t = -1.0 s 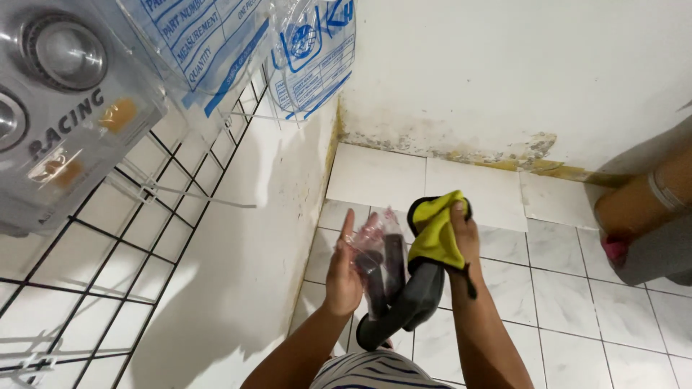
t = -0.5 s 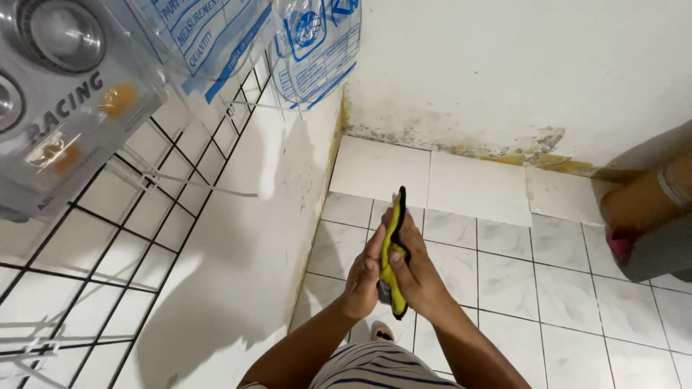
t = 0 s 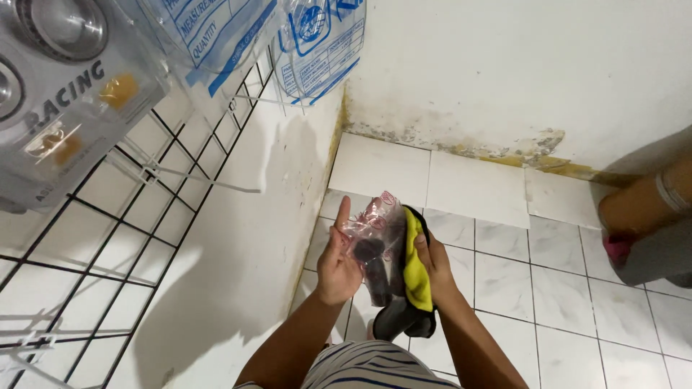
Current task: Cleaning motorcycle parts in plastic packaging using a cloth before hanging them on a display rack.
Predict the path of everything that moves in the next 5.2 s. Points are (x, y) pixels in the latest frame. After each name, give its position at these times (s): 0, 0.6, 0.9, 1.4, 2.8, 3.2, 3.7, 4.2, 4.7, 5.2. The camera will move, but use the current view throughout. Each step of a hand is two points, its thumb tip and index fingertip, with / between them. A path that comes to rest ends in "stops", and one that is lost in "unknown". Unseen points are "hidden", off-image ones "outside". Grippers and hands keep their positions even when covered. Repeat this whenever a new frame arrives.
black handlebar grips in clear plastic bag: (376, 254) (386, 254) (375, 217) (391, 258) (360, 217) (378, 245) (369, 236) (365, 227) (370, 237) (382, 208)
yellow and gray cloth: (414, 276) (410, 227) (387, 267) (451, 279) (379, 267) (414, 246) (397, 254) (418, 270) (403, 285) (419, 237)
left hand: (333, 229)/(346, 196) (345, 205)/(359, 182) (328, 192)/(346, 169) (364, 201)/(382, 178) (307, 192)/(325, 168) (331, 206)/(351, 179) (323, 213)/(340, 181) (298, 198)/(309, 170) (314, 206)/(332, 178) (353, 223)/(366, 208)
right hand: (420, 235)/(404, 235) (375, 267)/(362, 230) (384, 299)/(374, 275) (393, 251)/(390, 207) (386, 284)/(377, 258) (408, 262)/(400, 228) (396, 220)/(396, 189) (421, 237)/(407, 240) (410, 247)/(399, 237) (406, 248)/(405, 236)

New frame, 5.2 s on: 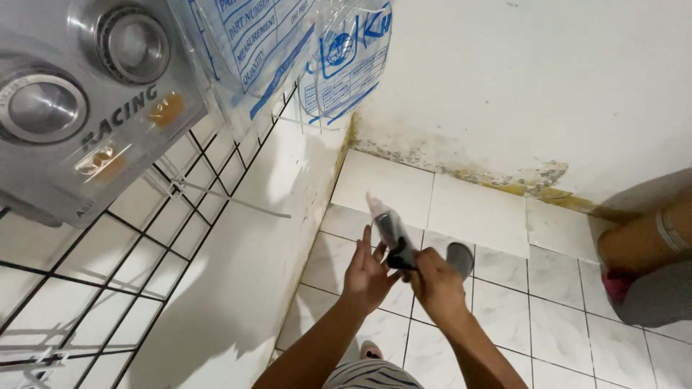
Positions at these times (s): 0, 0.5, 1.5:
black handlebar grips in clear plastic bag: (390, 230) (377, 243) (377, 233)
yellow and gray cloth: (427, 263) (466, 306) (383, 292)
left hand: (360, 242)/(374, 228) (363, 228)/(393, 215) (354, 243)/(388, 206)
right hand: (413, 272)/(413, 260) (503, 285)/(494, 278) (398, 315)/(381, 290)

